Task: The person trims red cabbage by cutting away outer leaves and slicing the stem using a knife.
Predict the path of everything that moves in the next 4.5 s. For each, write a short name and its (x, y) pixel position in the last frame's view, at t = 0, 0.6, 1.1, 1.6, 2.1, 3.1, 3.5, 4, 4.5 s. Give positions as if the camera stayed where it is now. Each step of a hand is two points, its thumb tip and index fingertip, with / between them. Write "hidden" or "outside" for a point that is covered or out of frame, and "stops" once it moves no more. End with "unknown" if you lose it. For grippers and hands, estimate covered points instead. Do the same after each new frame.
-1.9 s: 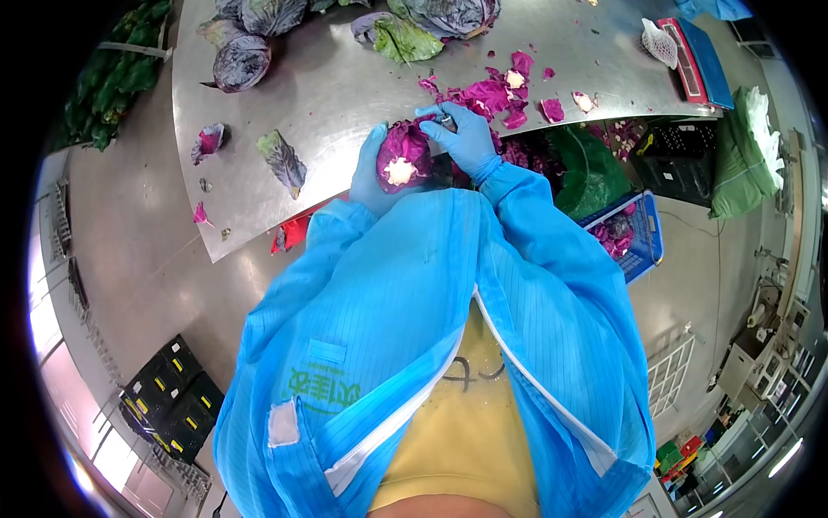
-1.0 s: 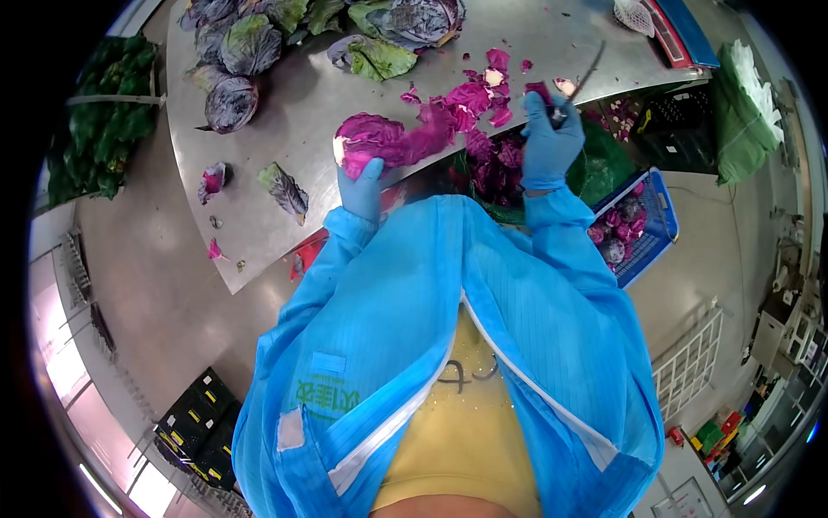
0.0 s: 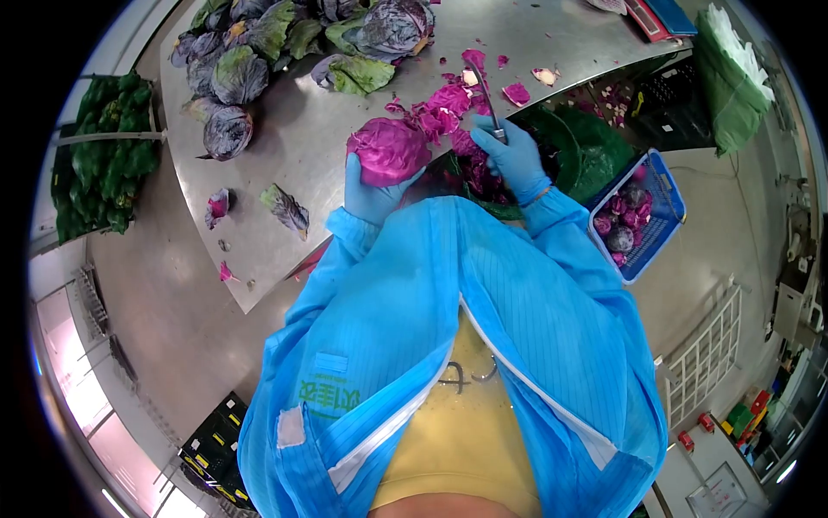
peeled red cabbage head: (388, 150) (406, 156) (397, 152) (405, 156) (414, 164) (426, 163) (428, 165) (435, 164) (433, 155)
knife: (489, 107) (470, 109) (457, 150) (456, 130) (470, 102) (437, 167) (493, 87) (459, 126) (476, 141)
left hand: (349, 149)/(384, 133) (375, 146)/(414, 145) (357, 143)/(400, 133) (357, 145)/(419, 136) (377, 142)/(434, 145) (412, 155)/(427, 143) (428, 159)/(415, 131) (441, 171)/(429, 137) (453, 172)/(417, 127)
right hand: (469, 139)/(475, 127) (441, 136)/(446, 128) (435, 161)/(434, 138) (432, 142)/(431, 137) (442, 118)/(451, 109) (445, 155)/(445, 132) (486, 114)/(496, 101) (453, 160)/(452, 136) (465, 150)/(468, 130)

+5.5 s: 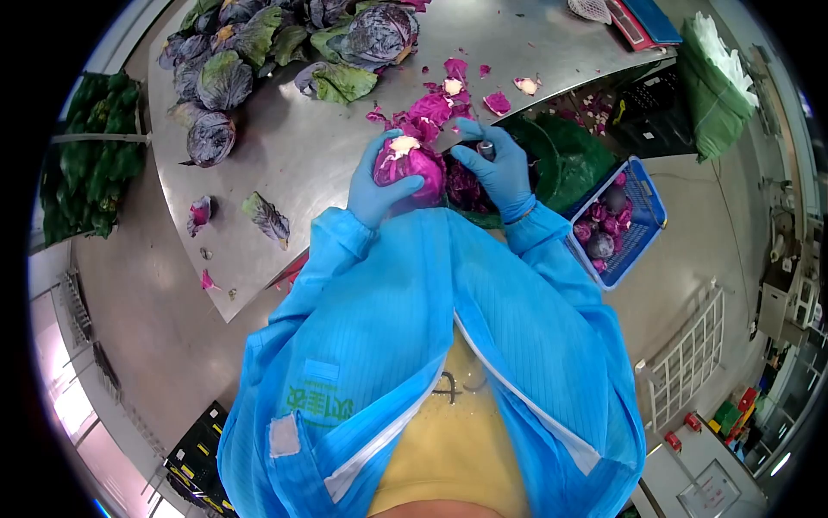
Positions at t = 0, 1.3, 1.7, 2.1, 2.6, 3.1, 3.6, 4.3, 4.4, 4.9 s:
peeled red cabbage head: (409, 171) (406, 174) (409, 165) (416, 155) (422, 154) (421, 160) (430, 165) (432, 167) stops
knife: (483, 142) (409, 156) (427, 135) (445, 139) (485, 94) (468, 146) (432, 129) (432, 164) (445, 140) (430, 148)
left hand: (420, 183)/(398, 134) (392, 153)/(395, 140) (405, 145)/(408, 136) (410, 132)/(414, 126) (412, 128)/(421, 124) (387, 126)/(429, 132) (400, 130)/(440, 135) (408, 138)/(435, 137) (405, 135)/(442, 137) (408, 126)/(447, 137)
right hand: (454, 153)/(466, 126) (417, 179)/(421, 152) (428, 175)/(429, 150) (429, 161)/(434, 144) (459, 133)/(461, 131) (446, 161)/(452, 119) (451, 156)/(451, 131) (460, 162)/(449, 136) (457, 162)/(453, 134) (457, 152)/(447, 132)

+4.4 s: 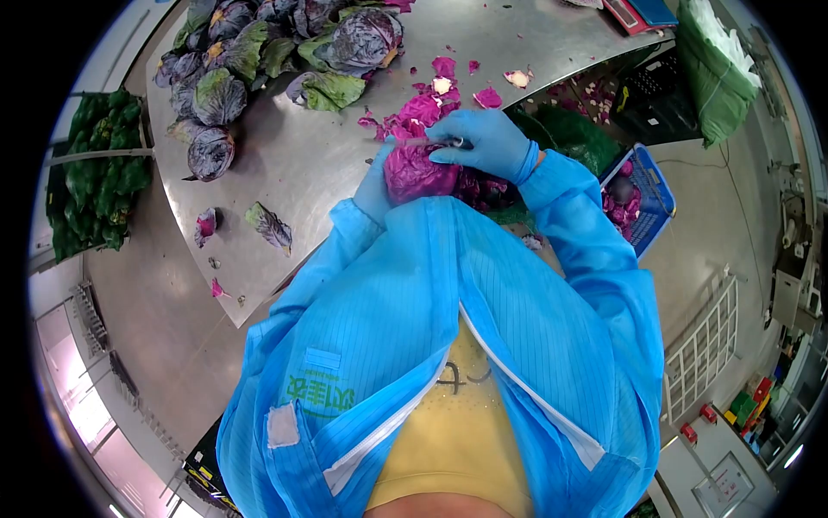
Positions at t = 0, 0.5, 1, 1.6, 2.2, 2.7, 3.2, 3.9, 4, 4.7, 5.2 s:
knife: (428, 142) (415, 151) (417, 158) (415, 137) (421, 131) (423, 143) (456, 127) (415, 152) (417, 159) (460, 127) (424, 125)
left hand: (390, 140)/(429, 138) (391, 132)/(433, 138) (385, 132)/(434, 140) (406, 159)/(432, 134) (402, 139)/(440, 136) (412, 170)/(443, 141) (398, 142)/(433, 137) (394, 146)/(432, 146) (394, 146)/(431, 147) (389, 132)/(441, 135) (401, 132)/(445, 141)
right hand: (442, 163)/(436, 136) (442, 154)/(431, 134) (444, 151)/(436, 137) (439, 146)/(431, 131) (443, 153)/(445, 139) (451, 157)/(452, 143) (449, 144)/(449, 124) (445, 158)/(443, 143) (448, 158)/(440, 144) (441, 160)/(443, 132) (447, 152)/(452, 132)

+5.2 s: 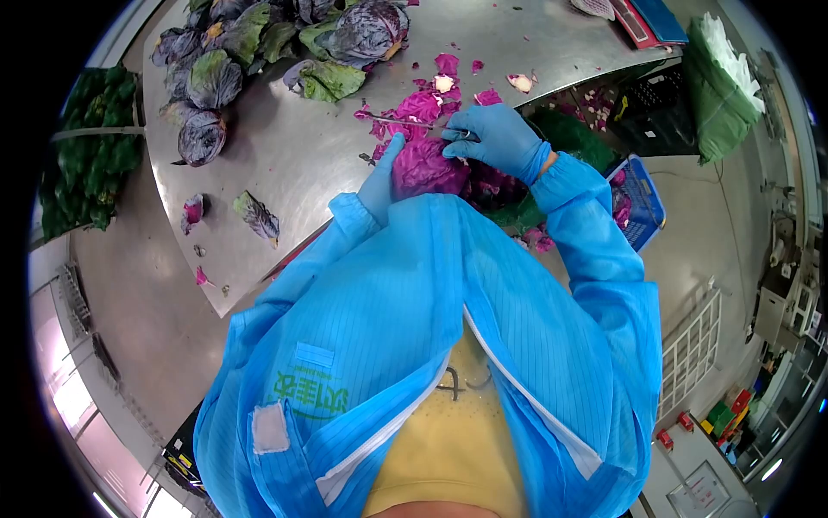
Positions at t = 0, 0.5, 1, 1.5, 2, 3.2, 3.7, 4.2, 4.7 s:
knife: (424, 126) (422, 134) (430, 120) (425, 128) (445, 132) (435, 137) (439, 137) (424, 155) (470, 143)
left hand: (400, 131)/(444, 142) (403, 137)/(438, 138) (398, 130)/(434, 141) (414, 151)/(431, 149) (418, 149)/(439, 151) (436, 163)/(445, 152) stops
right hand: (447, 155)/(452, 134) (447, 148)/(445, 133) (449, 140)/(440, 121) (445, 149)/(438, 131) (440, 146)/(438, 130) (455, 160)/(458, 147) (458, 163)/(458, 150) (459, 167)/(455, 155) (471, 161)/(472, 140)

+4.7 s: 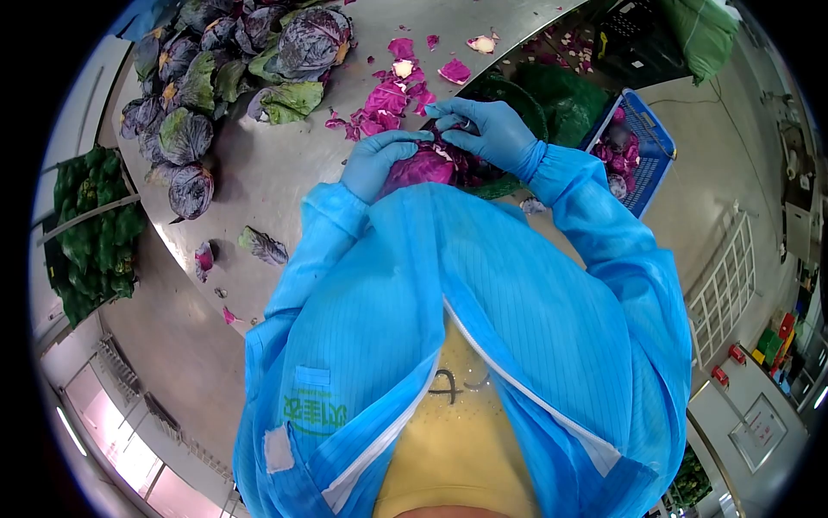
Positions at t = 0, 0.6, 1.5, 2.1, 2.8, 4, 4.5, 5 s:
knife: (439, 122) (413, 118) (423, 102) (413, 127) (415, 127) (468, 124) (382, 147) (385, 150)
left hand: (411, 151)/(424, 138) (412, 155)/(420, 141) (416, 155)/(422, 142) (418, 156)/(425, 144) (418, 155)/(424, 141) (409, 180)/(414, 153) (405, 175)/(410, 154) (401, 166)/(406, 142)
right hand: (445, 140)/(440, 118) (428, 159)/(431, 144) (434, 143)/(439, 136) (440, 151)/(439, 142) (439, 152)/(441, 142) (451, 176)/(452, 158) (425, 169)/(422, 140) (423, 157)/(417, 144)

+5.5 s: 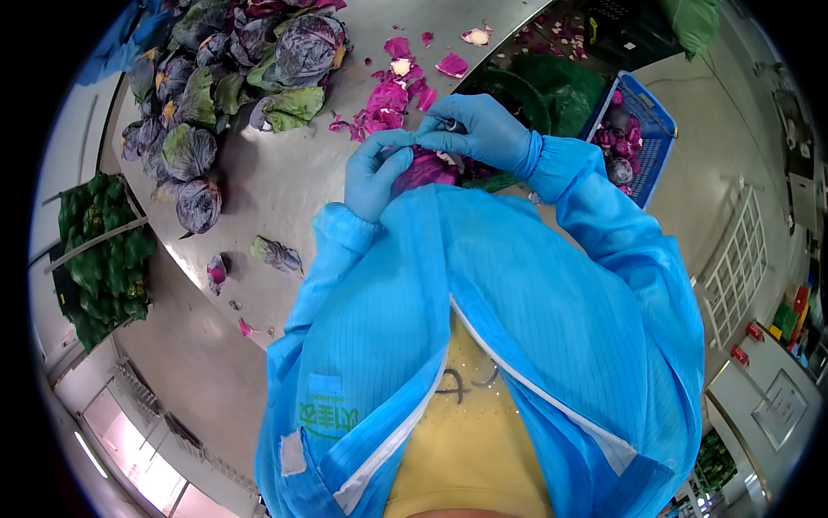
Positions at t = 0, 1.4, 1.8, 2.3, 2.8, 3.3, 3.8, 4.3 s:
peeled red cabbage head: (423, 168) (418, 175) (419, 173) (419, 172) (412, 174) (407, 176) stops
knife: (446, 124) (401, 151) (442, 127) (455, 91) (447, 114) (442, 125) (442, 148) (456, 106)
left hand: (408, 156)/(409, 138) (401, 158)/(404, 140) (404, 154)/(413, 137) (404, 157)/(412, 136) (403, 180)/(405, 157) (410, 191)/(393, 159) (415, 188)/(388, 149) (414, 184)/(393, 143)
right hand: (427, 146)/(428, 130) (424, 156)/(416, 145) (430, 146)/(428, 137) (456, 132)/(452, 117) (441, 170)/(434, 144) (438, 183)/(417, 158) (444, 181)/(419, 162) (442, 173)/(444, 147)

